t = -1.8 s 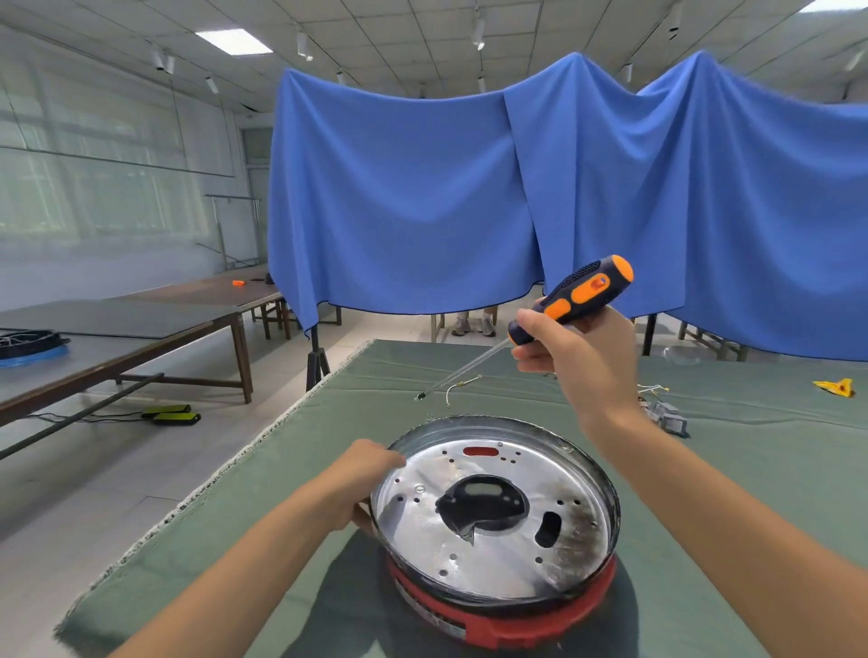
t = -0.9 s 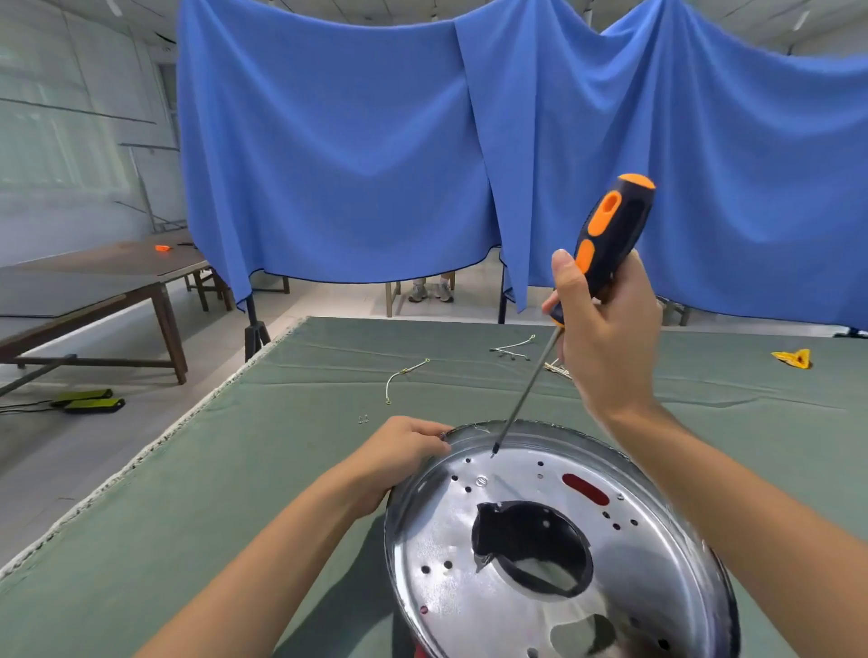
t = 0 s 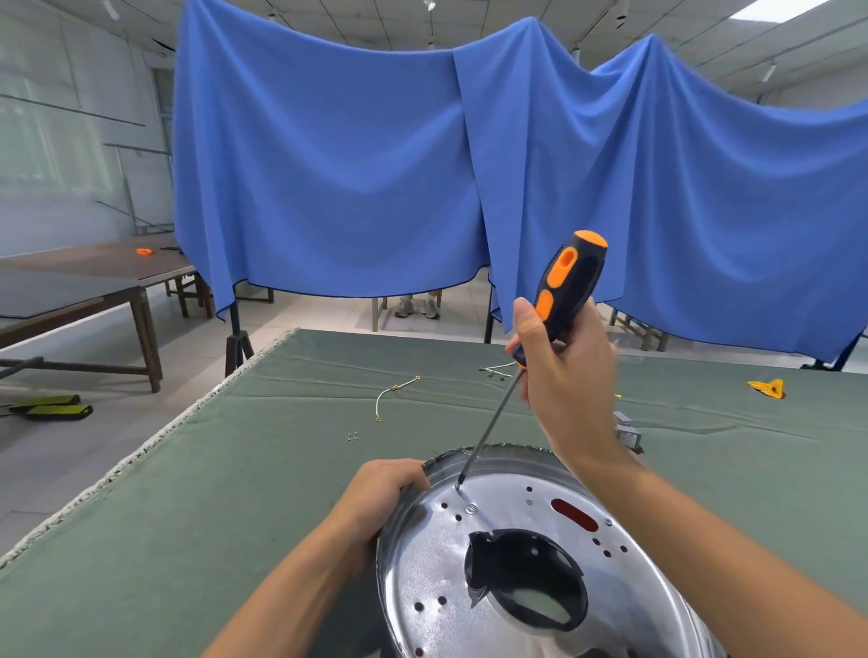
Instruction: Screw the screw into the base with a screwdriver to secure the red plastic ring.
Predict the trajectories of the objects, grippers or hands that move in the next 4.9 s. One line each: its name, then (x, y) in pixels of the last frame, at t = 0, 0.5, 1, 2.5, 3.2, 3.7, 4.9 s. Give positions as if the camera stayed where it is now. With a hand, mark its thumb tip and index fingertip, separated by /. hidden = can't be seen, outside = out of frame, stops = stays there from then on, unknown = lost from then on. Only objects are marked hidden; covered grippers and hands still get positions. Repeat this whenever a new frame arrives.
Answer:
black and orange screwdriver: (542, 315) (531, 323) (525, 316) (527, 321) (514, 321) (478, 304) (474, 308)
left hand: (423, 493)/(424, 487) (419, 498)/(420, 488) (423, 494)/(428, 484) (428, 484)/(420, 495) (428, 480)/(439, 482) (429, 472)/(440, 465) (478, 420)/(475, 422)
right hand: (520, 296)/(533, 318) (504, 306)/(517, 324) (492, 300)/(515, 316) (492, 306)/(512, 321) (472, 313)/(503, 324) (459, 338)/(456, 322) (437, 328)/(468, 318)

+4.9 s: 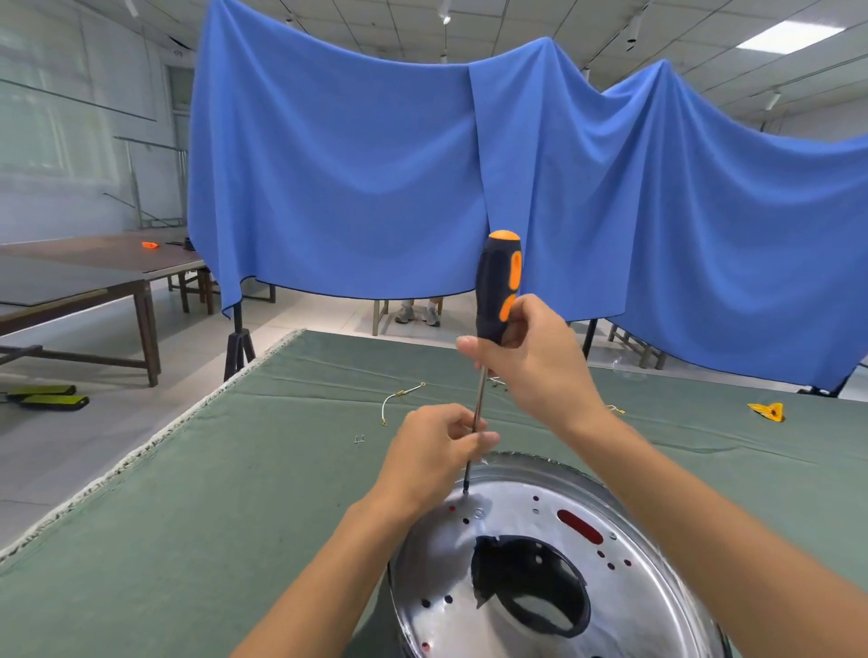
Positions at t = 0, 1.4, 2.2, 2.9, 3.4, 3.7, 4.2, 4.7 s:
black and orange screwdriver: (492, 319) (488, 326) (488, 325) (491, 326) (497, 326) (513, 297) (525, 325) (473, 425)
small black screw: (465, 488) (465, 490) (464, 487) (465, 489) (471, 495) (446, 471) (404, 431) hidden
left hand: (488, 429)/(485, 431) (475, 426)/(487, 431) (472, 443)/(484, 448) (480, 457)/(484, 448) (487, 460)/(489, 454) (485, 439)/(487, 457) (384, 406)/(403, 407) (347, 450)/(346, 437)
right hand: (455, 337)/(487, 329) (457, 326)/(479, 320) (472, 317)/(475, 298) (468, 320)/(503, 307) (457, 314)/(505, 321) (472, 276)/(511, 301) (498, 324)/(507, 339) (471, 428)/(456, 396)

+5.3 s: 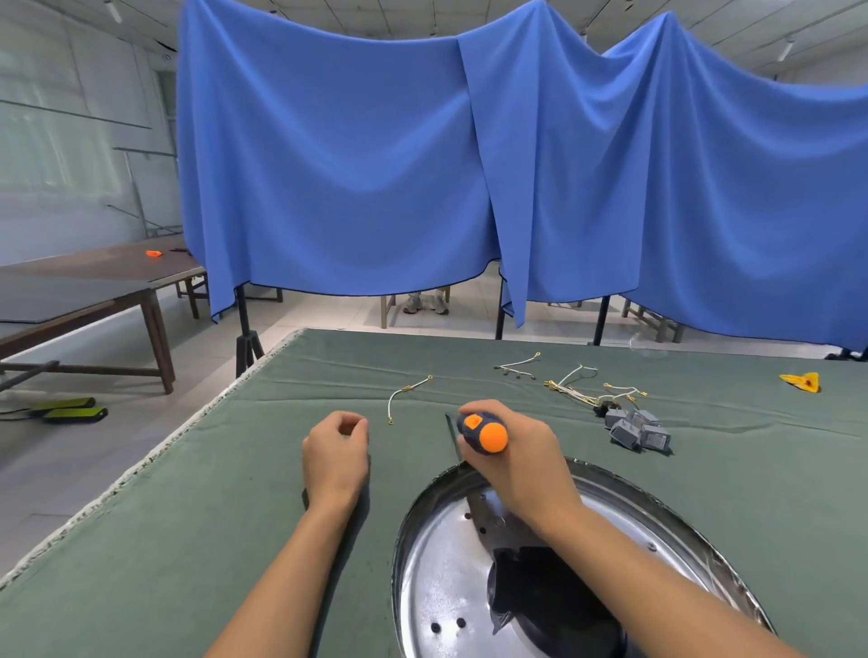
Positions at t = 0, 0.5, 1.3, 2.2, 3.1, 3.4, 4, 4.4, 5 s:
black and orange screwdriver: (476, 429) (520, 400) (535, 400) (524, 399) (605, 357) (670, 341) (641, 344) (609, 319) (572, 308)
round metal base with red plastic ring: (572, 601) (572, 601) (572, 601) (572, 601) (577, 621) (537, 587) (557, 590) (578, 577) (581, 578)
small black screw: hidden hidden (369, 435) (366, 432) (410, 391) (465, 369) (464, 440) (487, 433) (480, 454)
left hand: (359, 423)/(368, 427) (347, 435)/(353, 435) (369, 433)/(373, 429) (370, 430)/(378, 427) (399, 541)/(426, 547) (462, 441)/(474, 429) (420, 483)/(429, 505) (453, 463)/(466, 487) (451, 466)/(455, 480)
right hand: (462, 441)/(460, 414) (509, 392)/(505, 407) (525, 386)/(518, 402) (514, 380)/(504, 400) (588, 334)/(576, 356) (661, 316)/(638, 340) (635, 318)/(613, 359) (585, 302)/(596, 339) (550, 291)/(562, 319)

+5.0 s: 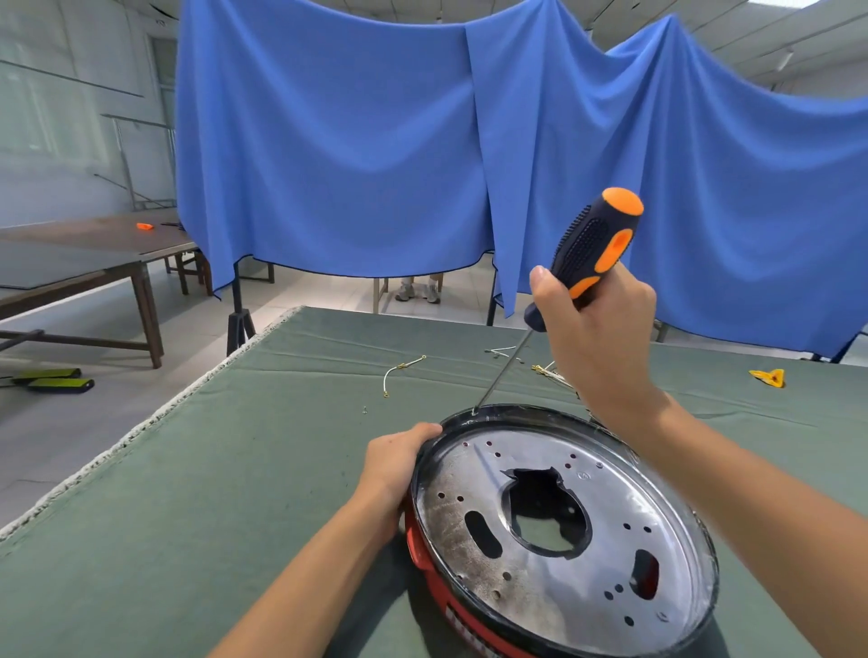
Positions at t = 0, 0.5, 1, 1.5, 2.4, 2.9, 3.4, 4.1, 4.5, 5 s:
black and orange screwdriver: (563, 285) (553, 296) (544, 303) (543, 303) (543, 298) (517, 275) (513, 278) (502, 280) stops
small black screw: (475, 411) (472, 432) (463, 436) (461, 442) (465, 442) (464, 438) hidden hidden hidden (472, 444)
left hand: (445, 430)/(448, 443) (444, 430)/(450, 446) (445, 429)/(447, 441) (445, 428)/(446, 442) (445, 430)/(449, 443) (443, 432)/(446, 448) (470, 430)/(473, 428) (462, 429)/(456, 438) (463, 428)/(458, 437) (478, 412)/(470, 415)
right hand: (545, 268)/(554, 296) (533, 280)/(554, 313) (528, 286)/(544, 317) (525, 288)/(541, 320) (521, 282)/(543, 315) (500, 259)/(522, 291) (497, 261)/(519, 291) (488, 266)/(511, 292) (486, 268)/(511, 293) (463, 268)/(511, 295)

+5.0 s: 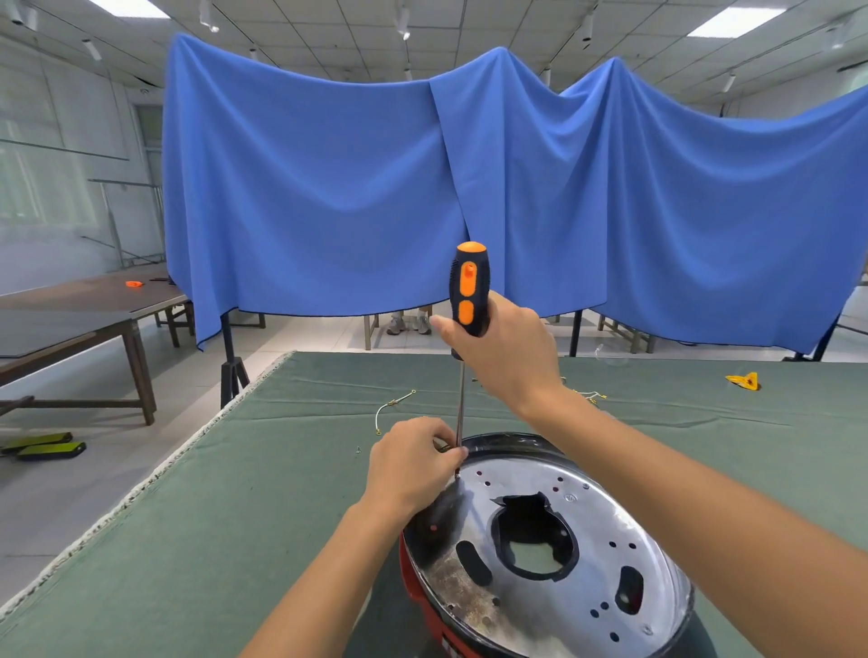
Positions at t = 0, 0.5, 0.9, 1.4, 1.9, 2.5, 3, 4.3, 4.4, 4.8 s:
left hand: (463, 442)/(456, 446) (473, 436)/(456, 459) (455, 418)/(454, 430) (454, 413)/(456, 415) (457, 410)/(462, 429) (466, 421)/(471, 435) (467, 423)/(472, 435) (468, 428)/(473, 435) (468, 426)/(471, 434) (478, 427)/(483, 438)
right hand: (434, 312)/(478, 333) (440, 312)/(463, 326) (438, 314)/(448, 298) (437, 319)/(438, 293) (435, 324)/(445, 302) (439, 323)/(457, 324) (446, 321)/(483, 316) (439, 326)/(463, 332) (431, 321)/(469, 327) (451, 324)/(478, 309)

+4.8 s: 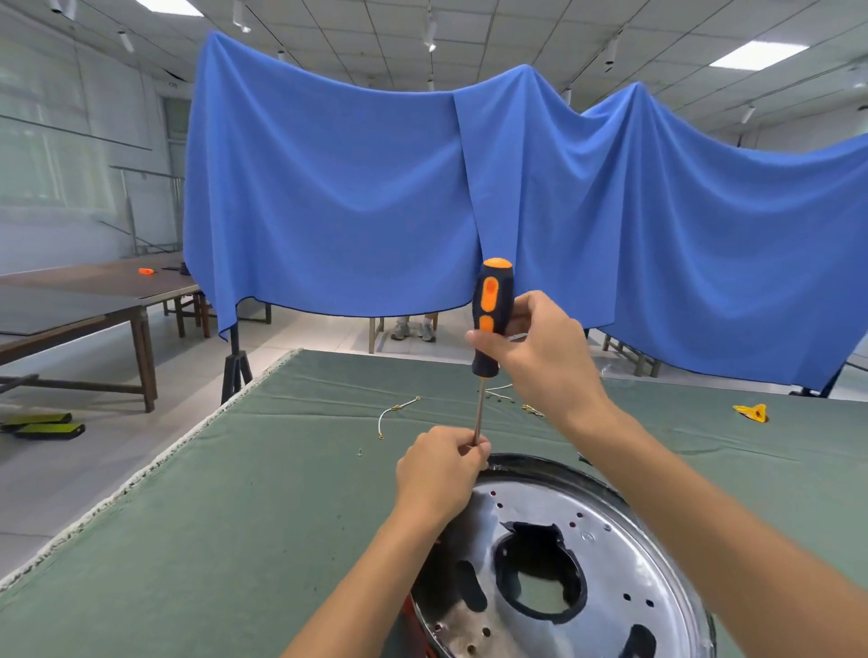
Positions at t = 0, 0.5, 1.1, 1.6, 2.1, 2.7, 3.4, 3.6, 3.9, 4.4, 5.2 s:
black and orange screwdriver: (490, 336) (490, 339) (501, 343) (503, 338) (488, 331) (492, 331) (585, 315) (591, 332) (594, 330) (529, 329) (626, 334)
left hand: (484, 438)/(488, 450) (481, 441)/(489, 450) (481, 446)/(485, 464) (484, 433)/(476, 446) (463, 451)/(466, 441) (467, 449)/(473, 453) (475, 459)/(487, 460) (457, 417)/(476, 424) (400, 420)/(414, 426) (360, 445)/(363, 449) (387, 413)/(392, 415)
right hand: (466, 332)/(494, 320) (456, 335)/(491, 335) (484, 349)/(494, 372) (484, 347)/(489, 364) (461, 375)/(471, 392) (477, 370)/(473, 405) (547, 343)/(522, 392) (557, 358)/(532, 407) (559, 354)/(536, 400) (504, 358)/(497, 407) (580, 345)/(534, 379)

